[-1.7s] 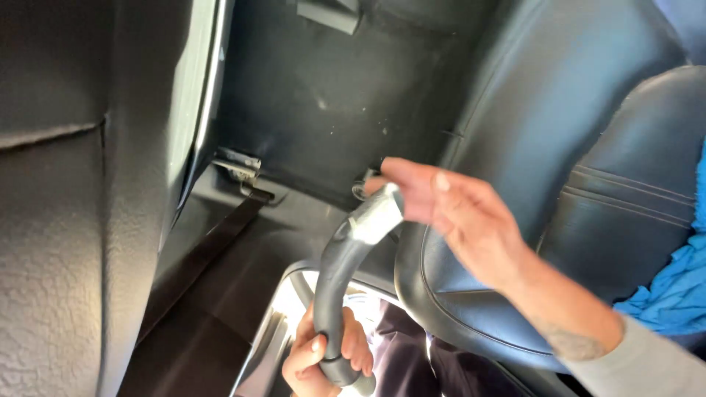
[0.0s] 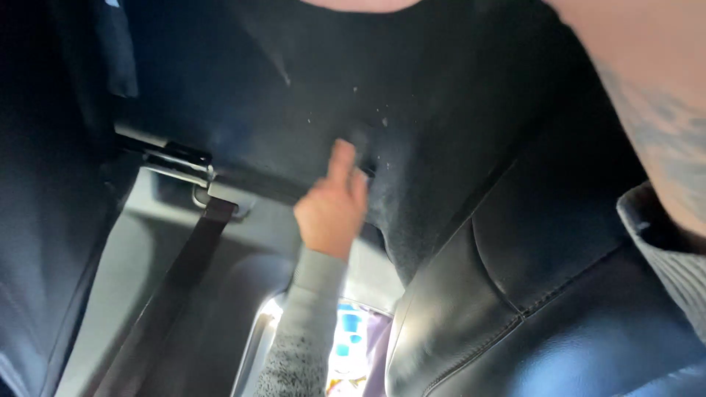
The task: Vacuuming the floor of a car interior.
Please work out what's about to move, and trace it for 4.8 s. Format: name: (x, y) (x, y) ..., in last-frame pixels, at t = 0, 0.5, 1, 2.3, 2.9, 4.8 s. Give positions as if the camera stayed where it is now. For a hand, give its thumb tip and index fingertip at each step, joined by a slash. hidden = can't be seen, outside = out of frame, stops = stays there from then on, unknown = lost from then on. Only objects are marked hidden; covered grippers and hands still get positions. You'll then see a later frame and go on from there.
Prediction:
grey vacuum nozzle with ribbed hose: (355, 171) (352, 131) (378, 183) (373, 194) (353, 161) (296, 297)
left hand: (360, 176)/(340, 143) (355, 165)/(343, 131) (370, 189)/(369, 149) (372, 201)/(361, 164) (365, 171)/(357, 132) (364, 156)/(365, 143)

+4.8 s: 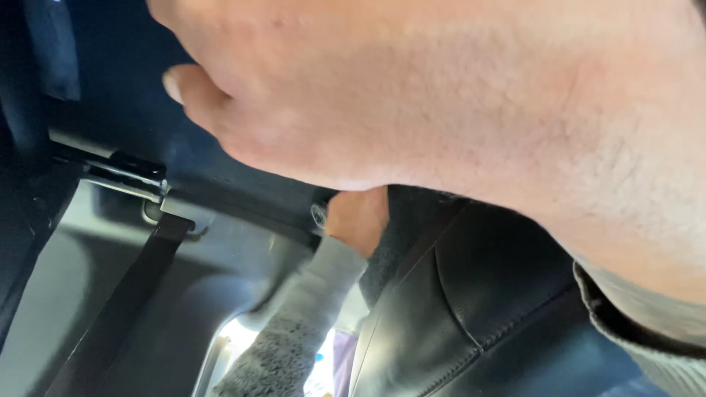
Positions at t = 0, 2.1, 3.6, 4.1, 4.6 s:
grey vacuum nozzle with ribbed hose: (276, 300) (364, 115) (402, 103) (407, 131) (389, 129)
left hand: (358, 156)/(359, 141) (374, 120)/(374, 93) (410, 122)/(414, 103) (409, 124)/(413, 111) (412, 125)/(404, 82)
right hand: (344, 34)/(348, 7) (192, 29)/(197, 29) (190, 34)/(237, 54) unknown

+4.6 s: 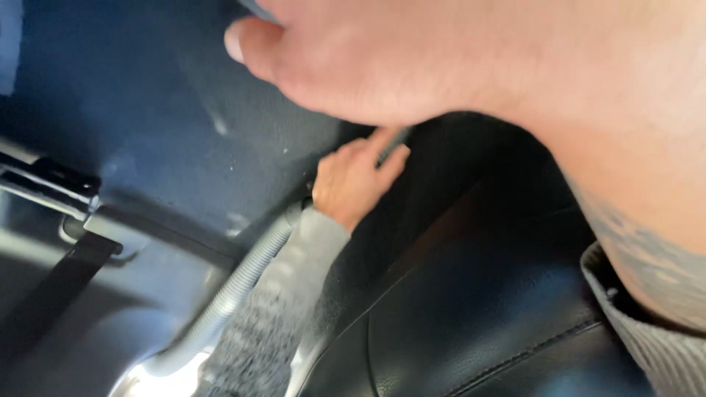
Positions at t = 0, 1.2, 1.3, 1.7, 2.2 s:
grey vacuum nozzle with ribbed hose: (384, 152) (400, 158) (408, 151) (389, 126) (374, 121)
left hand: (405, 151)/(401, 112) (423, 159)/(419, 121) (414, 151)/(414, 117) (406, 142)/(407, 111) (405, 141)/(406, 116)
right hand: (219, 30)/(260, 45) (239, 28)/(263, 39) (244, 38)/(276, 51) (260, 46)/(285, 61) (255, 61)/(285, 57)

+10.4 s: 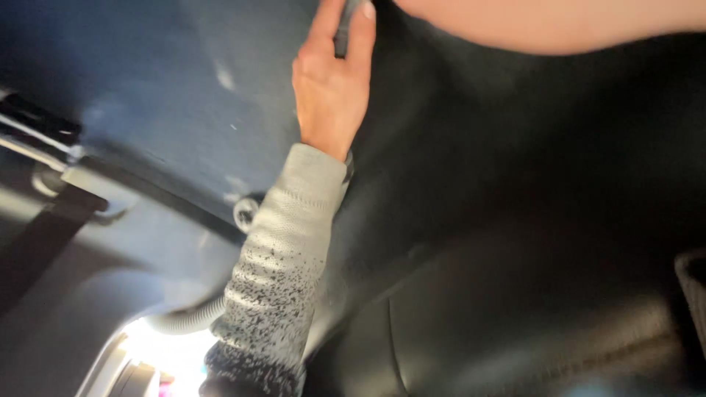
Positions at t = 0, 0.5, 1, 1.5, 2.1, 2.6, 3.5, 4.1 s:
grey vacuum nozzle with ribbed hose: (343, 39) (395, 99) (323, 88) (294, 177) (270, 180) (288, 161) (298, 171) (387, 94)
left hand: (366, 14)/outside (406, 74)/(394, 42) (370, 48)/(351, 13) (364, 67)/(360, 75) (388, 80)/(374, 77) (386, 74)/(378, 89) (394, 79)/(382, 75) (399, 69)/(384, 25)

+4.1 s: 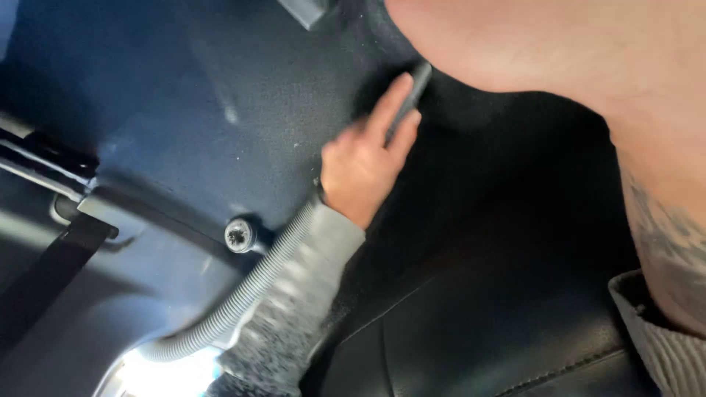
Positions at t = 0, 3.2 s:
grey vacuum nozzle with ribbed hose: (393, 127) (314, 18)
left hand: (404, 106)/(391, 67) (336, 6)/outside

